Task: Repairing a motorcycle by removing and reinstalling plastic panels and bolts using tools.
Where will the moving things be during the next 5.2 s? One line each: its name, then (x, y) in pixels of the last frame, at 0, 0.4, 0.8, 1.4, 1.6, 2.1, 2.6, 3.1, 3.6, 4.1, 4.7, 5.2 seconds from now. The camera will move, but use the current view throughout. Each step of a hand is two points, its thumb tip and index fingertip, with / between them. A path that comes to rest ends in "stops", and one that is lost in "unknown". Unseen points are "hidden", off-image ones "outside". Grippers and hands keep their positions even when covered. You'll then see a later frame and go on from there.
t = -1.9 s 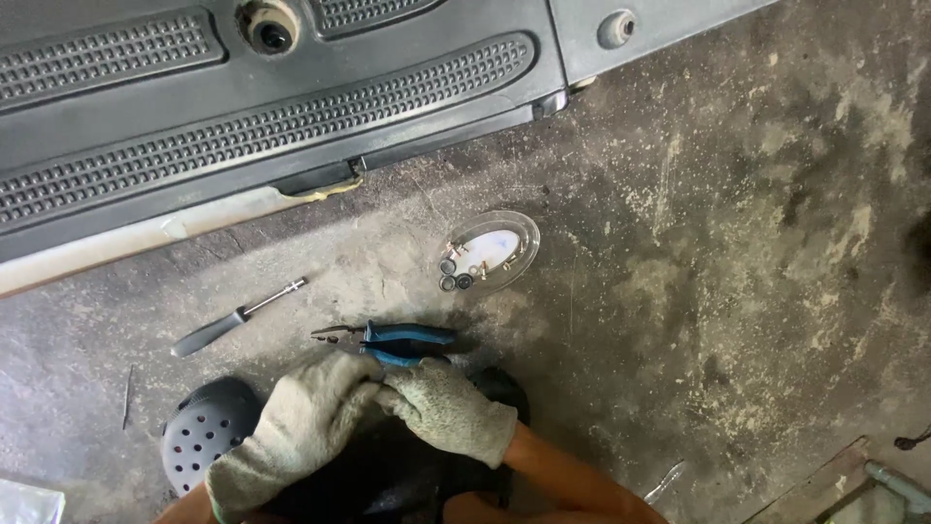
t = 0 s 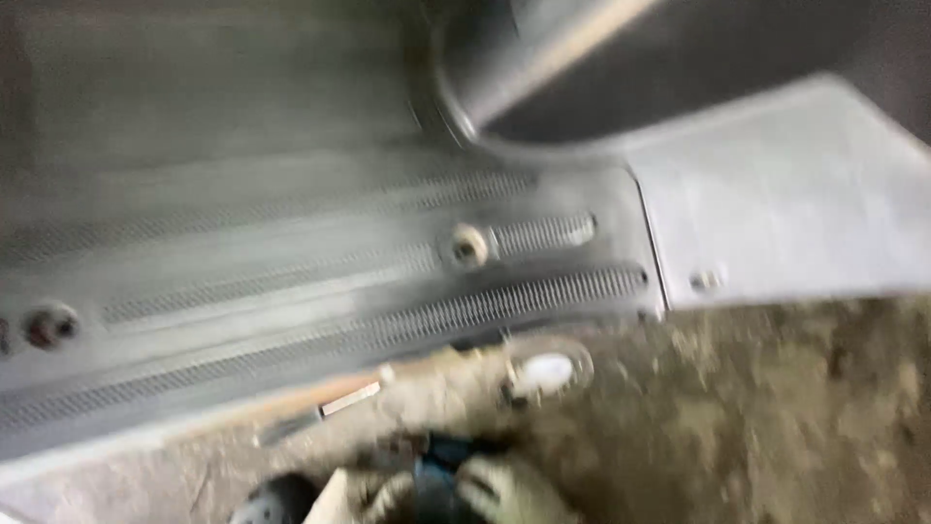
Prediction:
small metal bolt: hidden hidden hidden hidden hidden hidden (479, 445) (473, 456) (461, 464) (467, 464) (431, 445) (332, 464)
small metal washer: hidden hidden hidden hidden hidden (535, 351) (493, 412) (477, 425) hidden hidden hidden hidden
right hand: (466, 481)/(470, 472) (544, 383)/(551, 350) (541, 360)/(545, 340) (537, 357)/(534, 343) (535, 356)/(535, 344) (540, 360)/(536, 356) (508, 415)/(494, 414) (498, 438)/(487, 425) (482, 441)/(465, 431) (486, 445)/(477, 434) (448, 428)/(417, 416) (411, 454)/(361, 436)

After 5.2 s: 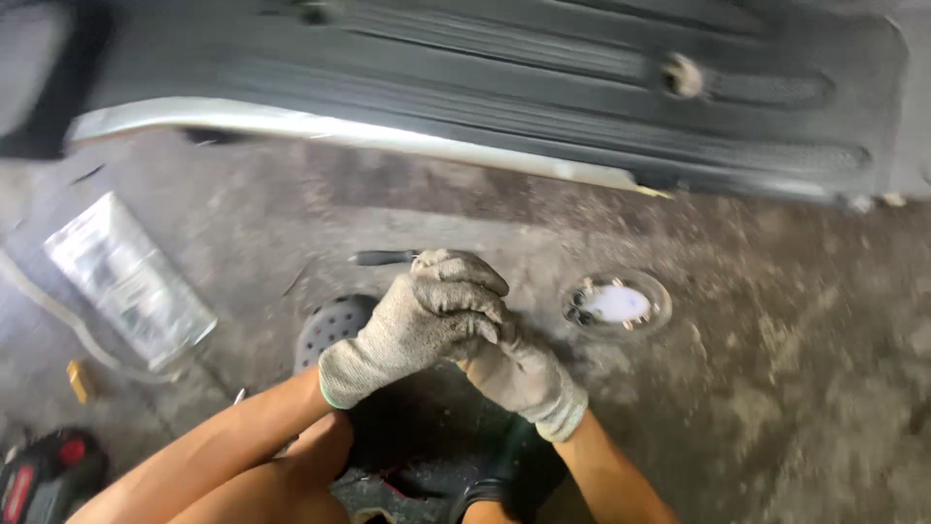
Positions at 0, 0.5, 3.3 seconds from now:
small metal bolt: (440, 309) (347, 280) hidden
left hand: (489, 338)/(498, 323) (19, 492)/(6, 455) (331, 385)/(343, 358)
right hand: (505, 329)/(464, 300) (350, 289)/(331, 285) (596, 428)/(594, 414)

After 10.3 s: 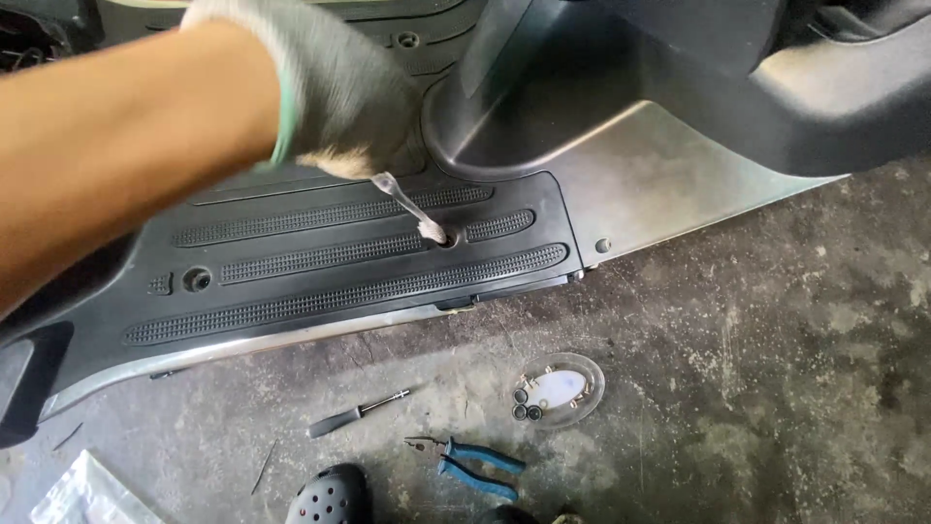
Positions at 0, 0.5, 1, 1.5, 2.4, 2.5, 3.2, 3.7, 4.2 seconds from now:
black-handled socket driver: (359, 410) (359, 410) (359, 410) (343, 425) (283, 371) (290, 370) (352, 201) (418, 213) (415, 227)
small grease applicator: (409, 205) (302, 258) (289, 319) (278, 378) stops
small metal bolt: hidden hidden hidden (529, 419) (470, 332) (471, 329) (424, 211) (438, 243) (419, 247)
small metal washer: hidden hidden hidden hidden hidden hidden (416, 208) (438, 240) hidden
left hand: (357, 153)/(351, 149) (249, 215)/(217, 221) (322, 429)/(316, 416) (342, 454)/(342, 432) (356, 427)/(355, 392) (355, 428)/(355, 391) (349, 181)/(321, 165) (430, 150)/(431, 146) (447, 190)/(480, 185)

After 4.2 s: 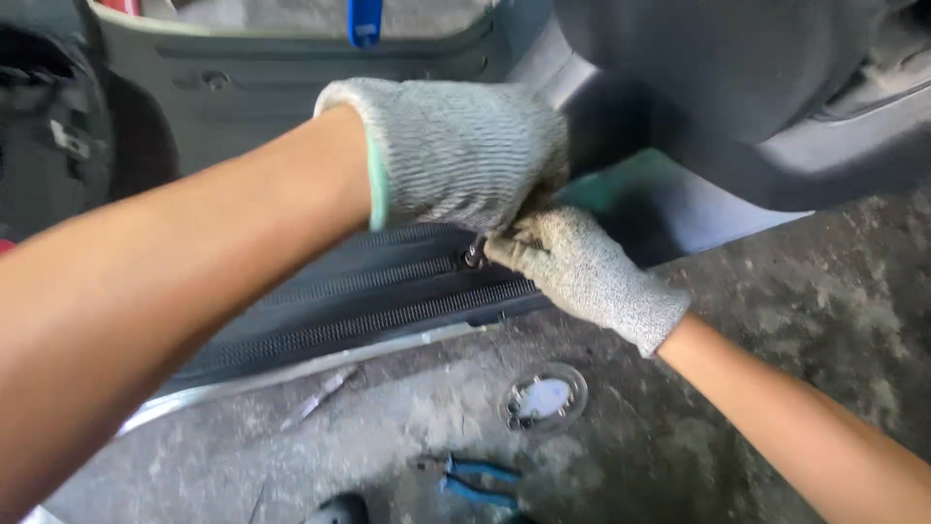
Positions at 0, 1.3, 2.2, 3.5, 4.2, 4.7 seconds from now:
black-handled socket driver: (479, 243) hidden (552, 197) (500, 228) (511, 241) (545, 210)
small metal bolt: (471, 261) hidden hidden (483, 249) (488, 251) hidden
left hand: (500, 211)/(525, 207) (560, 225)/(492, 207) (515, 187)/(516, 172) (514, 172)/(534, 153) (561, 201)/(512, 191) (532, 175)/(512, 177)
right hand: (490, 254)/(499, 255) (501, 266)/(512, 253) (503, 226)/(515, 215) (500, 220)/(509, 208) (494, 223)/(496, 213) (509, 207)/(497, 195)

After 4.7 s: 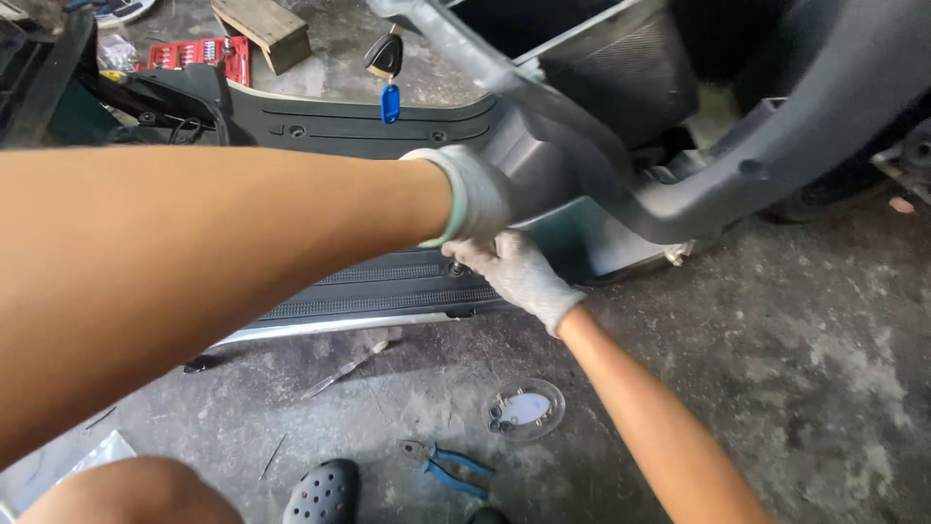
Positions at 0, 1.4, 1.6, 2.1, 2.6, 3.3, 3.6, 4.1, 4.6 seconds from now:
black-handled socket driver: (460, 262) (468, 241) (469, 245) (470, 253) (467, 257) (467, 257) (467, 257) (464, 252) hidden
left hand: (475, 239)/(467, 238) (470, 245)/(464, 239) (483, 234)/(484, 217) (477, 257)/(467, 218) (464, 237)/(475, 222) (480, 242)/(486, 221) (454, 229)/(468, 217) (455, 240)/(480, 217) (479, 233)/(503, 211)
right hand: (457, 259)/(454, 250) (452, 250)/(453, 244) (457, 244)/(456, 233) (463, 256)/(466, 251) (468, 254)/(474, 249) (471, 258)/(484, 254) (464, 255)/(461, 252) (465, 246)/(465, 238) (462, 244)/(476, 228)

